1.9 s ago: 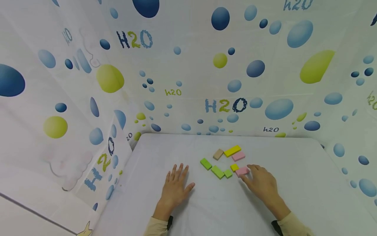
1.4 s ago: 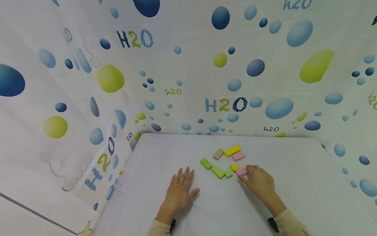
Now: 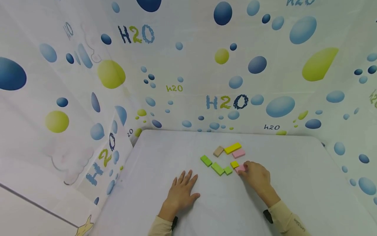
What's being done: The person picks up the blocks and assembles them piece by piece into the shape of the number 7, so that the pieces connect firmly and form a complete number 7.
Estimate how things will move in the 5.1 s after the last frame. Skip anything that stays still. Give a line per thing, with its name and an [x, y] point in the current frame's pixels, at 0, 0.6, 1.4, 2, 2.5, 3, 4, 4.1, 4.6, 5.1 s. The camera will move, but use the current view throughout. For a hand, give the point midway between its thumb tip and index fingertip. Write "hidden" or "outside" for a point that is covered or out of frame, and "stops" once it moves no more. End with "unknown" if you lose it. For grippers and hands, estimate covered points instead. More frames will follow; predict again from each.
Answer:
pink rectangular block: [241, 168] [240, 171] [238, 176] [235, 181] [234, 184] [231, 187] [228, 192] [228, 193] [227, 196] [226, 198]
right hand: [237, 171] [236, 172] [234, 177] [231, 181] [229, 185] [228, 187] [225, 193] [225, 194] [223, 196] [222, 199]

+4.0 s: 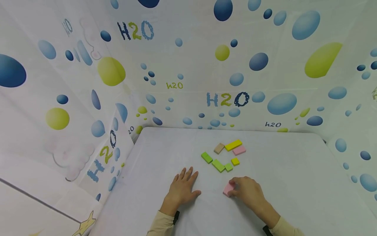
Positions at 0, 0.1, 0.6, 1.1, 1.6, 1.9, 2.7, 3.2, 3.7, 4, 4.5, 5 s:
pink rectangular block: [229, 189] [228, 190] [227, 193] stops
right hand: [225, 190] [225, 191] [224, 193] [222, 196] [221, 198] [221, 198] [224, 183] [227, 176] [229, 168] [231, 163] [235, 154] [236, 151]

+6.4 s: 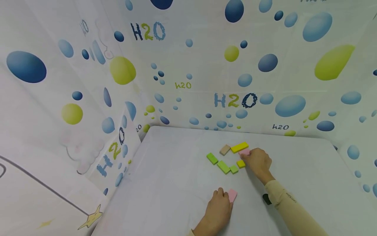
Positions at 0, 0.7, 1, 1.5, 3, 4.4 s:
pink rectangular block: [244, 153] [247, 152] [248, 152] [249, 154] [251, 161] [245, 168]
right hand: [240, 158] [243, 157] [244, 157] [245, 156] [248, 164] [242, 170]

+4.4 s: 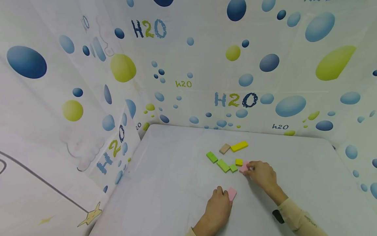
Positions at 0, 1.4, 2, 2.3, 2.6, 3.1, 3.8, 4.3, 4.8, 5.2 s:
pink rectangular block: [244, 168] [241, 171] [238, 174] [238, 175] [237, 177] [236, 179] [236, 182] stops
right hand: [241, 169] [237, 173] [235, 176] [235, 177] [234, 179] [234, 182] [233, 185] stops

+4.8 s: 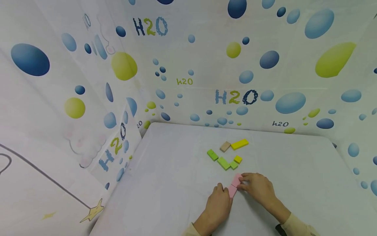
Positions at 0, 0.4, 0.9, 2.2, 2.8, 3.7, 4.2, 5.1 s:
left hand: [223, 195] [223, 195] [224, 196] [228, 189] stops
right hand: [234, 183] [234, 184] [234, 183] [236, 182] [235, 176] [230, 158] [228, 154] [224, 149]

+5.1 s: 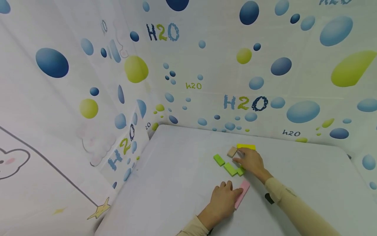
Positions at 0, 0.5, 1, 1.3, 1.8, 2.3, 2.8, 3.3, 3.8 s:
tan wooden block: [232, 151] [232, 152] [234, 152] [235, 153] [239, 154] [244, 155] [249, 156] [253, 158] [255, 162]
right hand: [232, 154] [230, 152] [232, 154] [232, 154] [236, 156] [240, 157] [245, 157] [249, 160] [252, 164]

